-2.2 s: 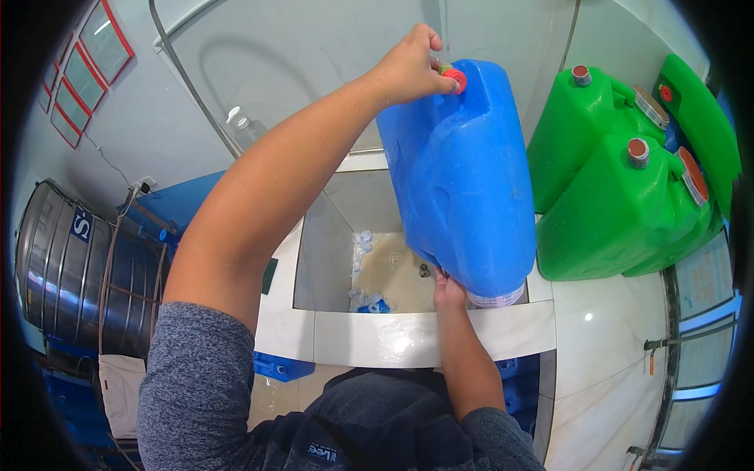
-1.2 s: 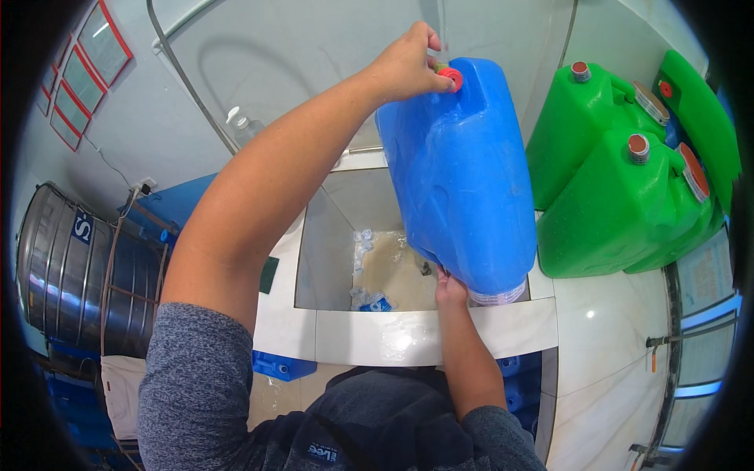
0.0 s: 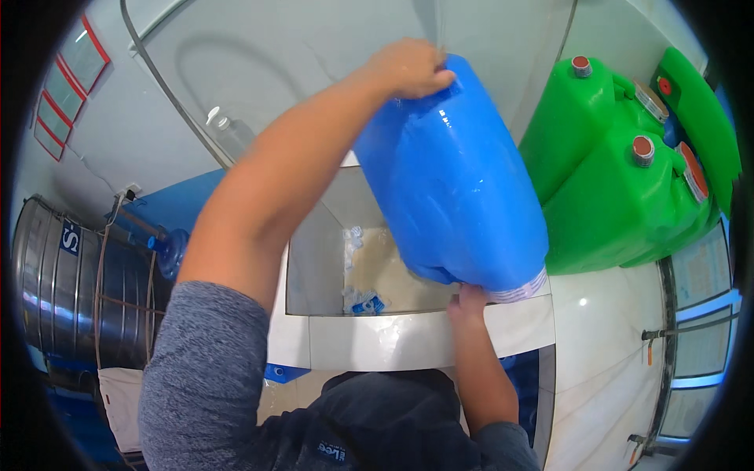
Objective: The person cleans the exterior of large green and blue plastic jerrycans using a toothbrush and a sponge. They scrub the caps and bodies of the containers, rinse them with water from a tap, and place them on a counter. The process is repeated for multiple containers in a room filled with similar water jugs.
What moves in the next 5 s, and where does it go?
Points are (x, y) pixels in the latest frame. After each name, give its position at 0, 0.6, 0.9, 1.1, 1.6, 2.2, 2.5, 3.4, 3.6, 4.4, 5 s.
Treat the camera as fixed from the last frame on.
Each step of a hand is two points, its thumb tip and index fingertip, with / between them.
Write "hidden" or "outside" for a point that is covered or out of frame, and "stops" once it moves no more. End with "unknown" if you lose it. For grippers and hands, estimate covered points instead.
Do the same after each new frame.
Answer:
blue jerrycan with red lid: (454, 183) (404, 257) (415, 255) (409, 254) (417, 233) (384, 248) (373, 236) (380, 246) (396, 243) (394, 240) (394, 248)
red and white toothbrush: hidden (413, 209) (426, 155) (402, 137) (417, 121) (294, 217) (245, 278) (254, 274) stops
yellow sponge: hidden (263, 199) (263, 199) (263, 199) (263, 199) (263, 199) (263, 199) (361, 132) (408, 143) (404, 160) (388, 167)
left hand: (446, 77)/(428, 73) (401, 187)/(402, 145) (397, 223)/(377, 187) (405, 220)/(395, 200) (422, 185)/(407, 179) (388, 237)/(383, 214) (384, 251)/(373, 225) (402, 262)/(395, 242) (413, 248)/(409, 227) (379, 232)/(371, 211) (379, 247)/(376, 223)
right hand: (464, 267)/(475, 259) (424, 227)/(432, 215) (419, 187)/(428, 171) (406, 152)/(409, 151) (404, 140)/(404, 138) (306, 225)/(307, 214) (255, 271)/(252, 263) (353, 137)/(373, 125) (401, 144)/(420, 133) (412, 179)/(411, 169) (399, 176)/(396, 172)

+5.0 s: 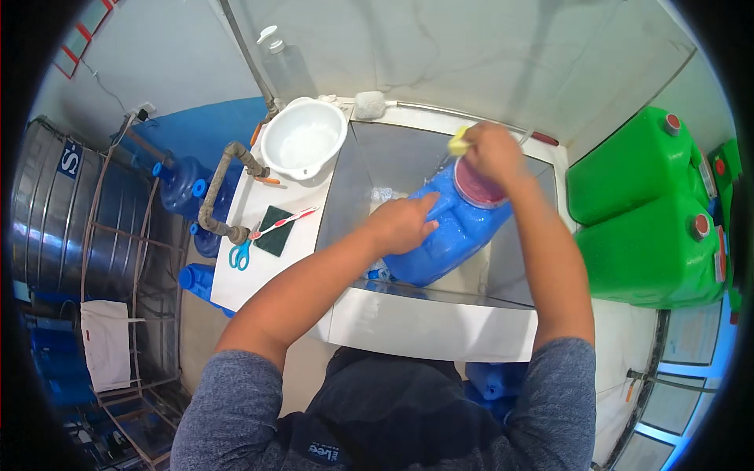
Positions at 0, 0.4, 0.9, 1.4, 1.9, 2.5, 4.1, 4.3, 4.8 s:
blue jerrycan with red lid: (448, 230) (436, 239) (435, 226) (451, 213) (429, 224) (389, 213) (416, 234) (439, 220) (474, 210)
yellow sponge: (459, 141) (438, 194) (455, 167) (472, 145) (451, 170) (474, 196) (302, 147) stops
left hand: (433, 225)/(434, 197) (429, 235)/(433, 206) (440, 214)/(429, 173) (465, 184)/(454, 162) (421, 169)/(394, 157) (293, 167)/(316, 191) (429, 192)/(417, 164) (441, 170)/(426, 147) (515, 166)/(503, 147)
right hand: (469, 155)/(466, 149) (448, 178)/(448, 177) (461, 178)/(463, 166) (489, 158)/(491, 145) (453, 191)/(459, 180) (469, 205)/(472, 191) (369, 132)/(374, 119) (499, 139)/(496, 138) (402, 275)/(403, 275)

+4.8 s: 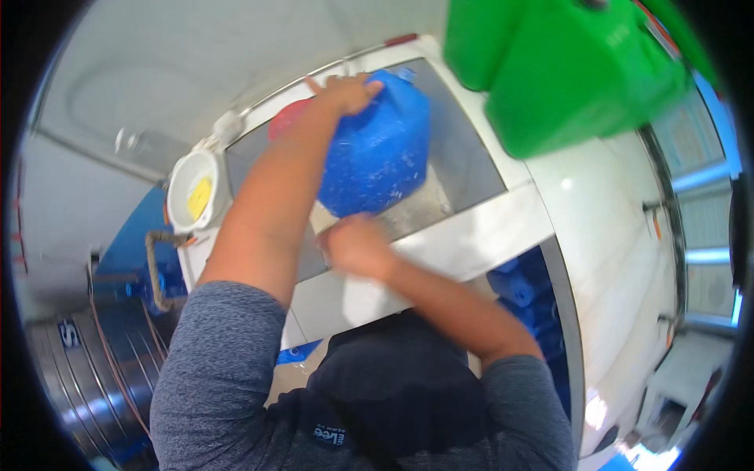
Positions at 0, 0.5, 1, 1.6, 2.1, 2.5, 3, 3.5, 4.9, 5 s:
blue jerrycan with red lid: (371, 147) (367, 143) (368, 145) (346, 167) (342, 168) (346, 168) (347, 165) (370, 151) (348, 162) (349, 161)
small dark blue cap: hidden hidden hidden hidden hidden hidden hidden (343, 52) (355, 81) (356, 82)
left hand: (379, 84)/(364, 75) (362, 78)/(349, 77) (359, 90)/(355, 83) (326, 127)/(320, 119) (305, 140)/(301, 137) (314, 134)/(308, 131) (316, 130)/(307, 124) (373, 112)/(357, 95) (323, 123)/(315, 120) (324, 124)/(315, 121)
right hand: (329, 248)/(333, 246) (515, 232)/(530, 204) (470, 192)/(483, 163) (342, 86)/(364, 90) (322, 89)/(334, 86) (329, 105)/(342, 95) (335, 70)/(338, 74) (322, 57)/(319, 56) (358, 93)/(349, 86) (355, 96)/(351, 88)

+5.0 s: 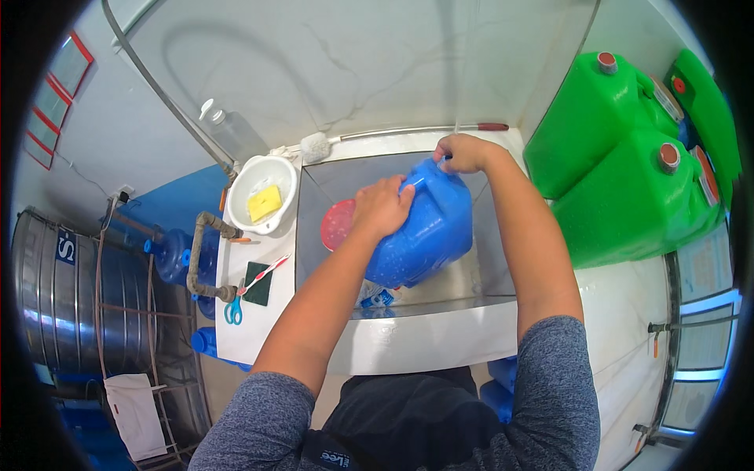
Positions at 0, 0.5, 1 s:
right hand: (444, 169)/(441, 160) (429, 158)/(445, 154) (432, 160)/(450, 159)

